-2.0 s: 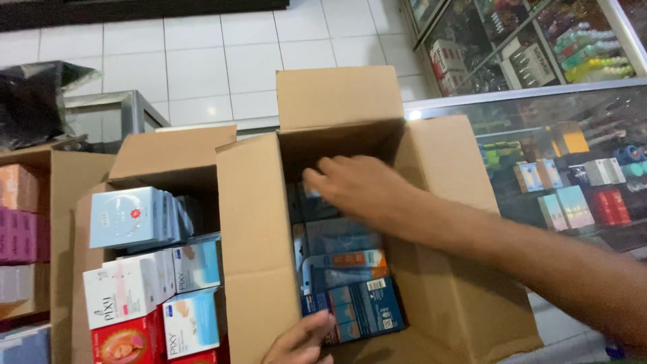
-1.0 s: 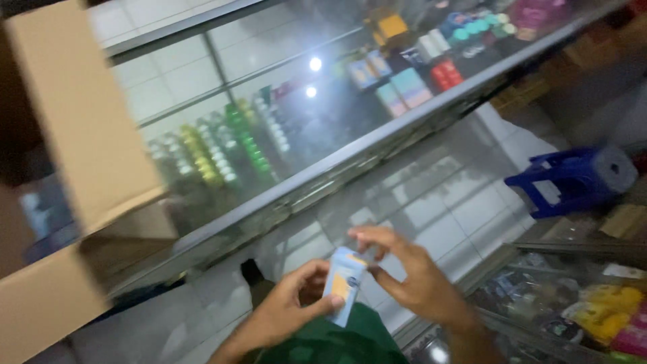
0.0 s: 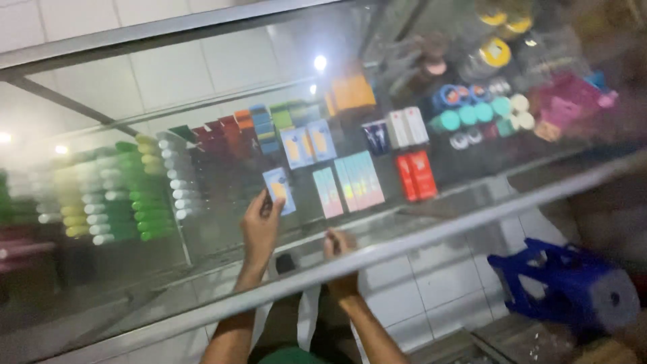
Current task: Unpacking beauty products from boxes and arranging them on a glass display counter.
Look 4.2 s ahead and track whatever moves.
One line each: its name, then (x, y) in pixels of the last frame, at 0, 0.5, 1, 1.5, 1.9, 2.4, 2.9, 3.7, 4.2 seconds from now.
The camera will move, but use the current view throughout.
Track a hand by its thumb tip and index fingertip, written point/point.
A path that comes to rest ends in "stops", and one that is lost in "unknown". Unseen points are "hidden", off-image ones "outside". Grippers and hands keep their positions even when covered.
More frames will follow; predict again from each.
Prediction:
small light-blue carton with orange graphic: (279, 191) (298, 151) (297, 151) (294, 151) (297, 151) (302, 157) stops
left hand: (281, 196)/(266, 189) (298, 154)/(289, 156) (297, 156)/(288, 158) (294, 155)/(287, 156) (296, 156)/(288, 156) (275, 204)/(273, 197) (296, 335)/(290, 330) unknown
right hand: (328, 241)/(329, 233) (323, 146)/(327, 142) (316, 145)/(321, 144) (315, 148)/(320, 144) (316, 147)/(320, 144) (331, 196)/(331, 192) (300, 331)/(291, 328) unknown

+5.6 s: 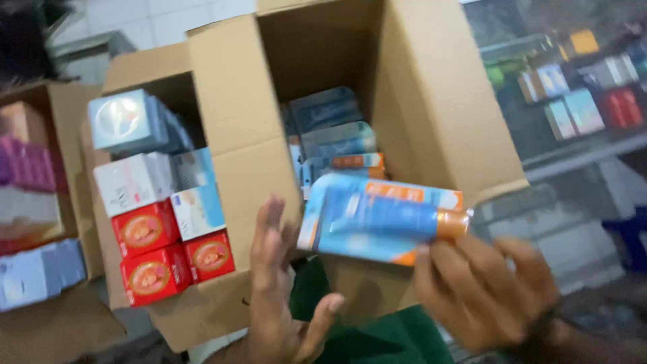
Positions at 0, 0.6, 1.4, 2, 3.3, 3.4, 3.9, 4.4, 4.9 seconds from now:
blue and orange tube blister pack: (384, 219) (504, 328) (523, 204) (545, 74) (516, 46) (526, 43) stops
left hand: (334, 294)/(274, 233) (529, 329)/(512, 267) (540, 207)/(536, 208) (539, 109)/(521, 107) (521, 119)/(501, 107) (519, 120)/(501, 107) (529, 116)/(508, 105) (550, 80)/(526, 81) (557, 70)/(530, 73)
right hand: (422, 263)/(420, 262) outside (565, 222)/(584, 202) (574, 76)/(586, 63) (536, 45)/(545, 42) (558, 34)/(565, 31) (564, 109)/(565, 103) (585, 70)/(591, 65) (566, 58)/(560, 67)

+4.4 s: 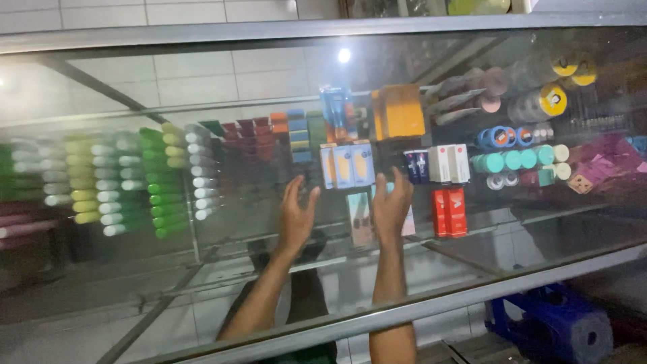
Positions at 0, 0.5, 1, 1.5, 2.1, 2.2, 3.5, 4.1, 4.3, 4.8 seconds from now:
left hand: (315, 188)/(301, 177) (343, 169)/(320, 162) (343, 169)/(318, 164) (341, 171)/(310, 166) (286, 262)/(264, 246) (287, 265)/(266, 249) (368, 256)/(357, 226) (303, 294)/(302, 275) (258, 354)/(261, 351) outside
right hand: (377, 178)/(390, 171) (356, 155)/(365, 159) (356, 160)/(365, 163) (369, 160)/(373, 159) (383, 235)/(389, 222) (380, 231)/(386, 215) (374, 228)/(379, 209) (298, 322)/(295, 305) outside unknown

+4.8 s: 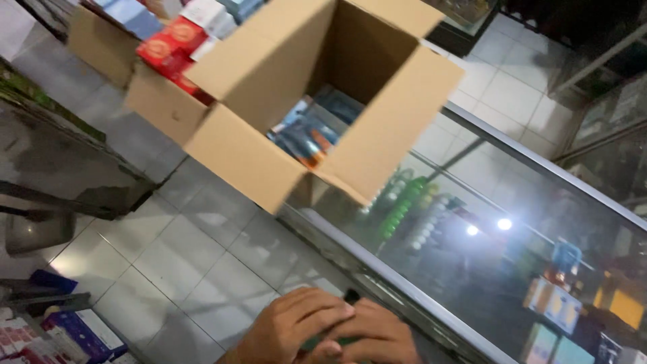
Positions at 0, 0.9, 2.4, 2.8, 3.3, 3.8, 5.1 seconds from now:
blue and orange tube blister pack: (563, 263) (563, 263) (563, 263) (563, 263) (563, 263) (580, 263) (576, 262)
blue and orange tube blister pack: (303, 142) (273, 138) outside (426, 339) (508, 254) (548, 240) (553, 247)
left hand: (340, 344)/(352, 310) (131, 19)/(171, 9) outside (408, 332)/(407, 335) (504, 258)/(500, 254) (544, 240)/(543, 239) (554, 253)/(549, 245)
right hand: (341, 356)/(341, 361) (277, 150)/(290, 143) outside (421, 352)/outside (572, 321)/(577, 319) (597, 281)/(592, 273) (588, 282)/(581, 273)

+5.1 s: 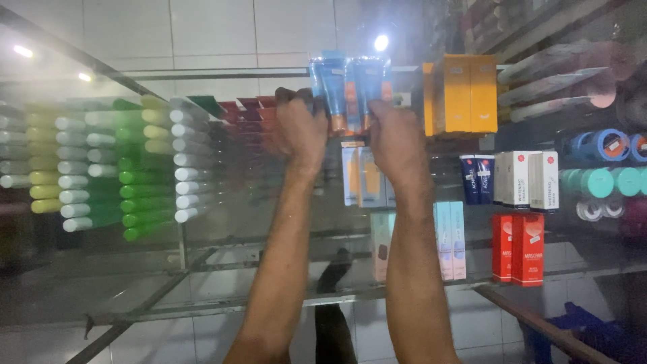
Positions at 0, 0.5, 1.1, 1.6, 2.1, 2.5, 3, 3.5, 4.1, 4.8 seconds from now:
blue and orange tube blister pack: (370, 91) (361, 111) stops
blue and orange tube blister pack: (333, 93) (323, 115) stops
left hand: (322, 108)/(312, 100) (285, 167)/(282, 149) outside unknown
right hand: (373, 122)/(362, 113) (382, 157)/(379, 133) outside unknown

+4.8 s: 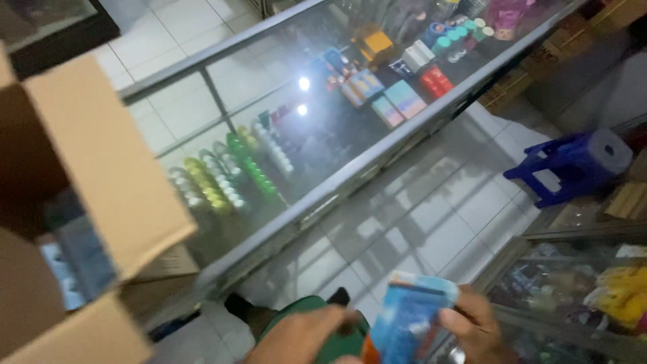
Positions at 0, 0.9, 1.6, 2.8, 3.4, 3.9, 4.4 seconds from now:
blue and orange tube blister pack: (409, 322) (359, 164) (336, 60) (326, 79) stops
left hand: (381, 334)/(384, 306) (371, 162)/(367, 168) (350, 135)/(332, 128) (350, 149)/(332, 138) (353, 174)/(347, 168) (337, 236)/(328, 228) outside
right hand: (439, 309)/(417, 304) (384, 195)/(386, 185) (344, 65)/(351, 58) (357, 100)/(358, 98) (373, 187)/(361, 180) (346, 240)/(340, 246) (255, 250)/(281, 246)

